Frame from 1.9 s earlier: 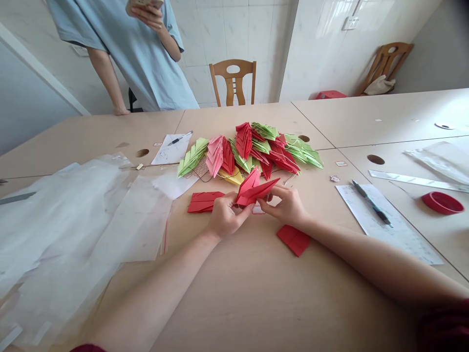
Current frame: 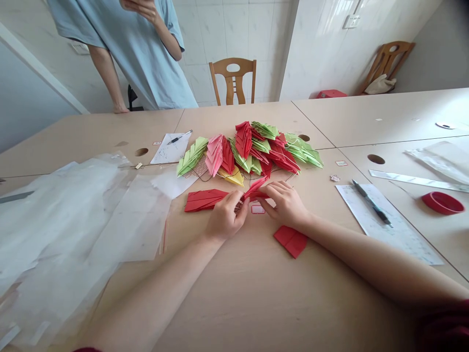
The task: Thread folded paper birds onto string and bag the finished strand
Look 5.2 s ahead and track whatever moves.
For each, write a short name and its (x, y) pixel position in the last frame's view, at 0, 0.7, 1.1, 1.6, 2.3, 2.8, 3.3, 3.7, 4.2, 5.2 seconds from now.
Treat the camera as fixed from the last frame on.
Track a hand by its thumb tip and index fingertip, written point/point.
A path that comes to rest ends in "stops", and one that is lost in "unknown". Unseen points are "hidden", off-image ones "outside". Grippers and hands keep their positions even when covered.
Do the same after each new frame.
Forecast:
red folded paper bird: (254, 190) (254, 195) (249, 187) (249, 188) (250, 201) (252, 195) (253, 198) (254, 196) (252, 192) (250, 192)
left hand: (248, 202)/(246, 204) (241, 200)/(238, 212) (247, 198)/(245, 202) (251, 203)/(251, 200) (246, 207)/(246, 211) (247, 205)/(248, 203) (248, 203)/(250, 205) (250, 205)/(249, 207) (253, 206)/(250, 204) (256, 207)/(252, 206)
right hand: (259, 199)/(257, 197) (268, 192)/(267, 196) (261, 196)/(261, 192) (268, 193)/(264, 192) (259, 201)/(255, 202) (263, 201)/(255, 201) (260, 199)/(256, 197) (258, 202)/(253, 199) (261, 201)/(255, 201) (280, 172)/(277, 176)

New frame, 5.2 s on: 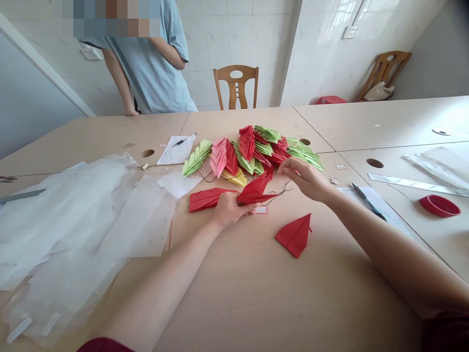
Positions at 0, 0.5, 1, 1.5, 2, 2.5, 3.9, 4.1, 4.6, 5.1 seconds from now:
red folded paper bird: (254, 192) (255, 195) (258, 204) (259, 194) (264, 183) (256, 183) (261, 190) (263, 193) (267, 199) (269, 196)
dark string with needle: hidden hidden hidden hidden (243, 194) hidden hidden hidden (255, 194) (253, 195)
left hand: (260, 206)/(255, 206) (259, 209)/(256, 209) (249, 207)/(251, 212) (249, 200)/(255, 193) (245, 197)/(246, 182) (252, 194)/(242, 178) unknown
right hand: (282, 173)/(279, 177) (270, 194)/(269, 196) (287, 178)/(286, 178) (276, 193)/(275, 196) (278, 185)/(273, 191) (270, 193)/(266, 192) (261, 199)/(257, 199) (260, 199)/(256, 201) (259, 198)/(259, 204) (260, 194)/(261, 199)

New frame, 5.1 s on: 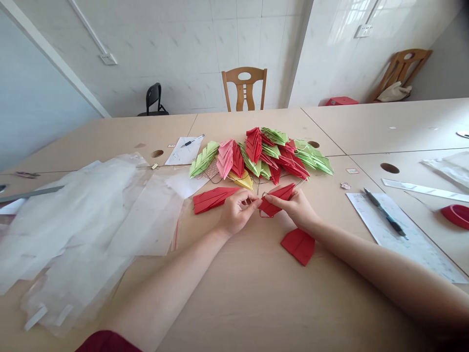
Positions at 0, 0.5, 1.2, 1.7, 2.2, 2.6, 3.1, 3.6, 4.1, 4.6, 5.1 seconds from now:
red folded paper bird: (276, 199) (277, 198) (274, 189) (249, 189) (256, 191) (257, 193) (270, 194) (278, 185) (268, 199) (276, 182) (278, 183)
strand of red paper birds: (212, 199) (212, 199) (212, 199) (212, 199) (212, 199) (212, 199) (251, 203) (251, 194) (251, 191) (237, 207) (237, 212)
dark string with needle: (259, 198) (263, 197) hidden hidden (285, 179) hidden hidden hidden hidden hidden hidden
left hand: (262, 201)/(261, 205) (263, 204)/(262, 209) (268, 212)/(270, 189) (244, 192)/(243, 192) (251, 194)/(248, 197) (252, 197)/(251, 194) (258, 211)/(254, 190) (252, 201)/(243, 190) (244, 191)/(245, 190) (246, 196)/(250, 208) (244, 207)/(254, 217)
right hand: (267, 197)/(268, 202) (266, 198)/(275, 208) (268, 200)/(271, 201) (269, 201)/(262, 189) (292, 174)/(287, 182) (288, 180)/(284, 170) (275, 191)/(273, 196) (284, 178)/(289, 189) (274, 194)/(273, 200) (291, 174)/(297, 188) (293, 174)/(302, 187)

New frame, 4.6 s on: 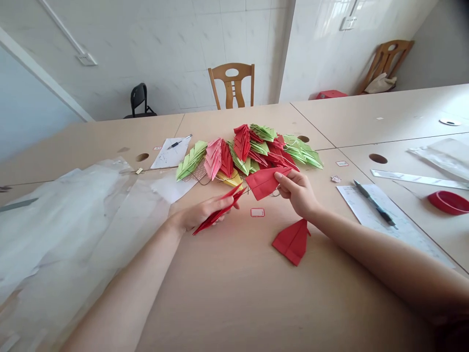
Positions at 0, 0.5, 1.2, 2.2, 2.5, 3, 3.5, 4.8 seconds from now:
red folded paper bird: (264, 182) (266, 183) (266, 189) (266, 183) (266, 183) (267, 185) (268, 182) (253, 197)
strand of red paper birds: (218, 212) (216, 219) (220, 229) (213, 218) (213, 218) (214, 219) (234, 217) (230, 235)
left hand: (233, 199)/(239, 210) (231, 210)/(242, 220) (233, 228)/(243, 239) (233, 212)/(244, 207) (234, 213)/(246, 204) (237, 214)/(246, 207) (242, 225)/(257, 216) (245, 214)/(257, 217)
right hand: (278, 173)/(286, 186) (280, 173)/(291, 185) (278, 182)/(294, 195) (276, 183)/(281, 192) (275, 183)/(279, 191) (274, 187)/(271, 191) (278, 173)/(287, 186) (278, 175)/(279, 183)

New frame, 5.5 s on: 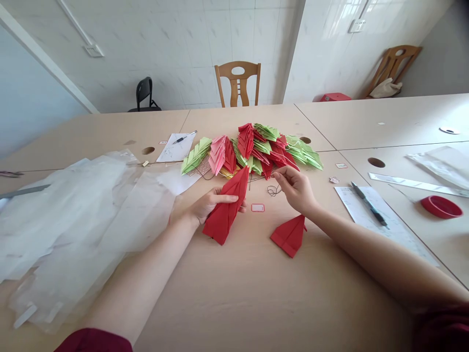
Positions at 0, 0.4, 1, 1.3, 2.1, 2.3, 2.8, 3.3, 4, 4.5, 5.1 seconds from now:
red folded paper bird: (238, 183) (227, 188) hidden hidden hidden hidden hidden hidden hidden hidden hidden
strand of red paper birds: (226, 208) (206, 209) (193, 213) stops
red folded paper bird: (289, 236) (289, 236) (286, 235) (258, 188) (257, 196) (256, 196) (255, 199) (256, 190) (252, 203) (257, 191) (259, 201)
dark string with needle: (262, 177) (269, 184) (301, 187) stops
left hand: (239, 198)/(243, 200) (225, 197)/(225, 194) (251, 197)/(247, 202) (252, 201)/(248, 202) (255, 207)/(254, 208) (253, 205)/(252, 206) (250, 207)/(252, 209) (248, 200)/(246, 198) (247, 208)/(250, 210) (255, 206)/(250, 189) (251, 210)/(262, 209)
right hand: (275, 174)/(276, 181) (288, 180)/(292, 186) (294, 220)/(289, 217) (277, 189)/(276, 189) (264, 201)/(261, 203) (268, 196)/(264, 198) (262, 205)/(257, 205) (281, 180)/(279, 175) (261, 204)/(256, 204) (260, 200)/(259, 200) (264, 197)/(263, 199)

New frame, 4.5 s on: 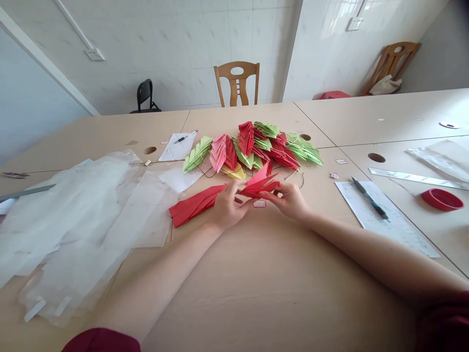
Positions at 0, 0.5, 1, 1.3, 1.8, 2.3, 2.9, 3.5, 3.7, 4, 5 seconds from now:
red folded paper bird: (258, 186) (260, 196) (238, 175) (243, 181) (241, 181) (256, 195) (257, 198) (257, 195) (255, 192) (241, 179) (253, 189)
dark string with needle: (301, 182) (301, 182) (283, 188) (288, 188) (285, 226) (262, 229) (258, 230) (260, 229) (258, 229) (254, 219) (265, 218)
left hand: (256, 201)/(251, 185) (252, 205)/(263, 204) (242, 188)/(239, 182) (246, 188)/(240, 178) (244, 187)/(245, 181) (262, 203)/(264, 188) (261, 202)/(261, 190) (259, 198)/(261, 189) (255, 195)/(258, 188) (242, 185)/(244, 180) (257, 195)/(256, 182)
right hand: (261, 195)/(260, 195) (265, 191)/(264, 194) (281, 174)/(281, 178) (307, 184)/(302, 184) (311, 236)/(307, 233) (271, 203)/(265, 207) (266, 199)/(263, 203) (276, 185)/(269, 179) (314, 153)/(306, 153) (331, 170)/(326, 169) (330, 179)/(325, 182)

